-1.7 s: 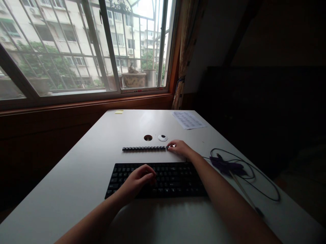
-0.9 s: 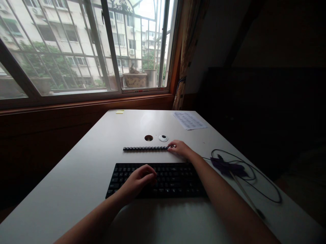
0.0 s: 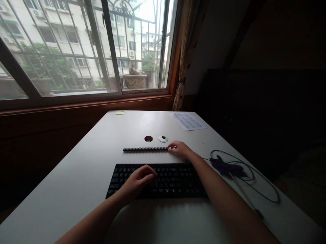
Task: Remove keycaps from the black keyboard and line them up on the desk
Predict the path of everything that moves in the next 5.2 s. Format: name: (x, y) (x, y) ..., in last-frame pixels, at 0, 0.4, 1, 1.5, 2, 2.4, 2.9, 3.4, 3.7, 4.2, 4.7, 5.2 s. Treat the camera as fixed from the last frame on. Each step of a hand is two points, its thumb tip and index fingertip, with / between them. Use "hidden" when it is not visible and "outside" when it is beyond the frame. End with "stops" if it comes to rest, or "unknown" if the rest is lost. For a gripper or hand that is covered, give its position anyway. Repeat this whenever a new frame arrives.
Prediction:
wire keycap puller with black handle: (174, 148) (174, 147) (174, 148) (174, 148) (174, 148) (174, 148) (174, 148) (174, 148) (174, 148) (174, 148) (184, 151) (200, 155)
left hand: (156, 175)/(156, 176) (156, 176)/(156, 176) (156, 176)/(156, 176) (156, 176)/(156, 176) (156, 176)/(156, 176) (156, 176)/(156, 176) (156, 176)/(156, 176) (156, 176)/(156, 176) (157, 176)/(156, 176) (157, 176)/(157, 176) (158, 178)/(158, 178) (160, 190)/(165, 190)
right hand: (169, 150)/(168, 148) (169, 150)/(168, 148) (169, 150)/(168, 148) (169, 150)/(167, 148) (169, 150)/(168, 148) (169, 150)/(167, 148) (169, 150)/(167, 148) (170, 150)/(168, 148) (170, 150)/(167, 148) (170, 150)/(168, 147) (176, 143)/(176, 147) (203, 146)/(198, 150)

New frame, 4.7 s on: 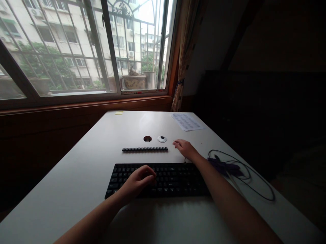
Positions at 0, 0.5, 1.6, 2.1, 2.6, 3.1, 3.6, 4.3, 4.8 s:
wire keycap puller with black handle: (182, 150) (198, 154) (193, 158) (194, 158) (192, 159) (169, 172) stops
left hand: (157, 177)/(156, 177) (158, 189)/(164, 189) (156, 195)/(161, 174) (156, 194)/(161, 175) (157, 194)/(161, 175) (158, 186)/(160, 174) (158, 184)/(160, 179) (156, 182)/(157, 178) (155, 180)/(155, 176)
right hand: (175, 143)/(174, 147) (200, 146)/(196, 150) (194, 153)/(192, 157) (196, 152)/(194, 155) (196, 152)/(192, 155) (175, 163)/(172, 166) (174, 165)/(170, 167) stops

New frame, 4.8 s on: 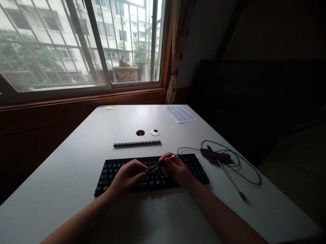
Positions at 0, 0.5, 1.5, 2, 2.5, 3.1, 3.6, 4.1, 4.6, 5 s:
black keycap: (147, 171) (145, 167) (142, 166) (141, 165) (143, 165) (147, 168) (164, 147) (164, 141) stops
wire keycap puller with black handle: (158, 165) (158, 163) (161, 162) (160, 162) (165, 165) (157, 170) (173, 148) (169, 140) stops
left hand: (146, 174)/(146, 170) (145, 170)/(145, 166) (141, 168)/(140, 164) (141, 167)/(138, 163) (143, 167)/(141, 165) (146, 171)/(146, 168) (146, 170)/(149, 169) (146, 171)/(149, 171) (146, 173)/(150, 173) (146, 174)/(150, 173)
right hand: (166, 159)/(161, 161) (166, 158)/(162, 160) (166, 156)/(163, 159) (165, 156)/(162, 159) (164, 164)/(159, 165) (151, 173)/(147, 167) (166, 149)/(165, 147) (165, 143)/(164, 142) stops

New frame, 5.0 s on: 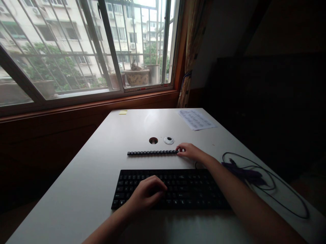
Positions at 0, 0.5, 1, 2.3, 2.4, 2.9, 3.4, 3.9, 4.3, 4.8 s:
wire keycap puller with black handle: (183, 150) (184, 150) (183, 151) (183, 151) (183, 151) (184, 150) (184, 151) (196, 156) (209, 161) (229, 170)
left hand: (163, 192)/(167, 192) (163, 192)/(167, 192) (163, 192)/(167, 192) (164, 192)/(167, 192) (164, 192)/(167, 192) (163, 193)/(167, 193) (163, 193)/(167, 192) (164, 194)/(167, 193) (132, 162)/(135, 161) (119, 168)/(122, 166)
right hand: (179, 154)/(176, 151) (179, 154)/(176, 152) (179, 154)/(176, 151) (178, 154)/(176, 151) (179, 154)/(176, 151) (179, 154)/(176, 151) (179, 155)/(175, 150) (187, 151)/(186, 153) (215, 161)/(209, 157) (240, 164)/(232, 160)

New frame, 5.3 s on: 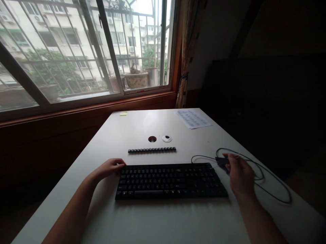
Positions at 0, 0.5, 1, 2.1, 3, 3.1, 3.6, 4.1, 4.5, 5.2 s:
wire keycap puller with black handle: (221, 162) (220, 162) (210, 160) (127, 160) (129, 162) (127, 162) (130, 162) (132, 164) (132, 161) (134, 157)
right hand: (230, 156)/(225, 154) (226, 156)/(221, 155) (215, 155)/(211, 155) (123, 164)/(125, 165) (124, 165)/(128, 165) (120, 168)/(125, 166) (125, 165)/(128, 165) (131, 160)/(134, 162) (134, 157)/(135, 159) (137, 152)/(138, 155)

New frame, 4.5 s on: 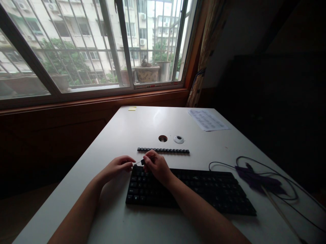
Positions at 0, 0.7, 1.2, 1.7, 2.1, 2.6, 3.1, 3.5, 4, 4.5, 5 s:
black keycap: (135, 166) (137, 162) (137, 162) (136, 161) (135, 159) (131, 157) (135, 160) (137, 161) (139, 161) (135, 159) (134, 159)
left hand: (133, 163)/(136, 163) (136, 164)/(135, 162) (136, 164)/(135, 163) (136, 163)/(135, 161) (135, 162)/(134, 160) (132, 159)/(130, 157) (135, 163)/(134, 161) (137, 164)/(136, 162) (138, 161)/(139, 160) stops
right hand: (145, 157)/(146, 160) (149, 152)/(149, 155) (149, 152)/(149, 155) (149, 153)/(148, 155) (147, 156)/(146, 157) (150, 154)/(148, 158) (143, 163)/(141, 161) (140, 165)/(139, 161) (142, 164)/(139, 160) (145, 160)/(141, 157) (145, 161)/(141, 159)

